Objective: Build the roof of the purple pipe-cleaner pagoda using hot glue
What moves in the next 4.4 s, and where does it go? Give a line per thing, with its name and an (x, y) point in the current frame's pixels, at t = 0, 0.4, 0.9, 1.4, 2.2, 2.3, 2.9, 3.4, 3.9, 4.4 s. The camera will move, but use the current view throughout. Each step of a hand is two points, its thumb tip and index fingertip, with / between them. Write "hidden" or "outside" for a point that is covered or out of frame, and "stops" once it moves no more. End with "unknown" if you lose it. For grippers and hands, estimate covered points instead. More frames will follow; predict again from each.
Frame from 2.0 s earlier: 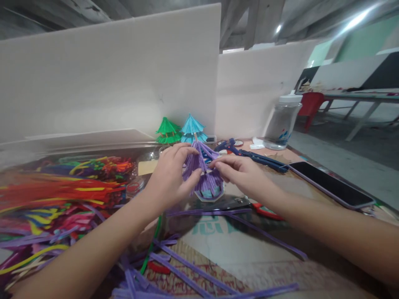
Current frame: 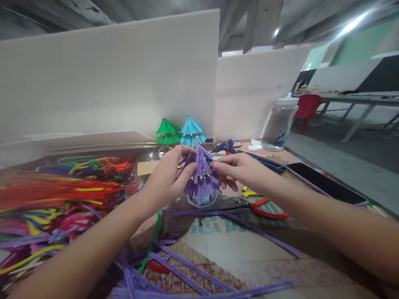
purple pipe-cleaner pagoda: (201, 175) (203, 177) (202, 177) (201, 177) (192, 171) stops
left hand: (194, 163)/(195, 155) (198, 169)/(199, 159) (203, 172)/(196, 159) (199, 166)/(198, 158) (183, 153)/(179, 140) (175, 150)/(171, 139) (165, 205)/(167, 205) (167, 234)/(169, 236) (172, 217)/(174, 220) (173, 210)/(184, 211)
right hand: (210, 166)/(215, 178) (206, 174)/(216, 185) (209, 174)/(218, 191) (209, 172)/(214, 187) (228, 157)/(224, 162) (228, 164)/(227, 165) (234, 181)/(234, 181) (235, 181)/(234, 180) (235, 183)/(235, 183) (235, 177)/(231, 177)

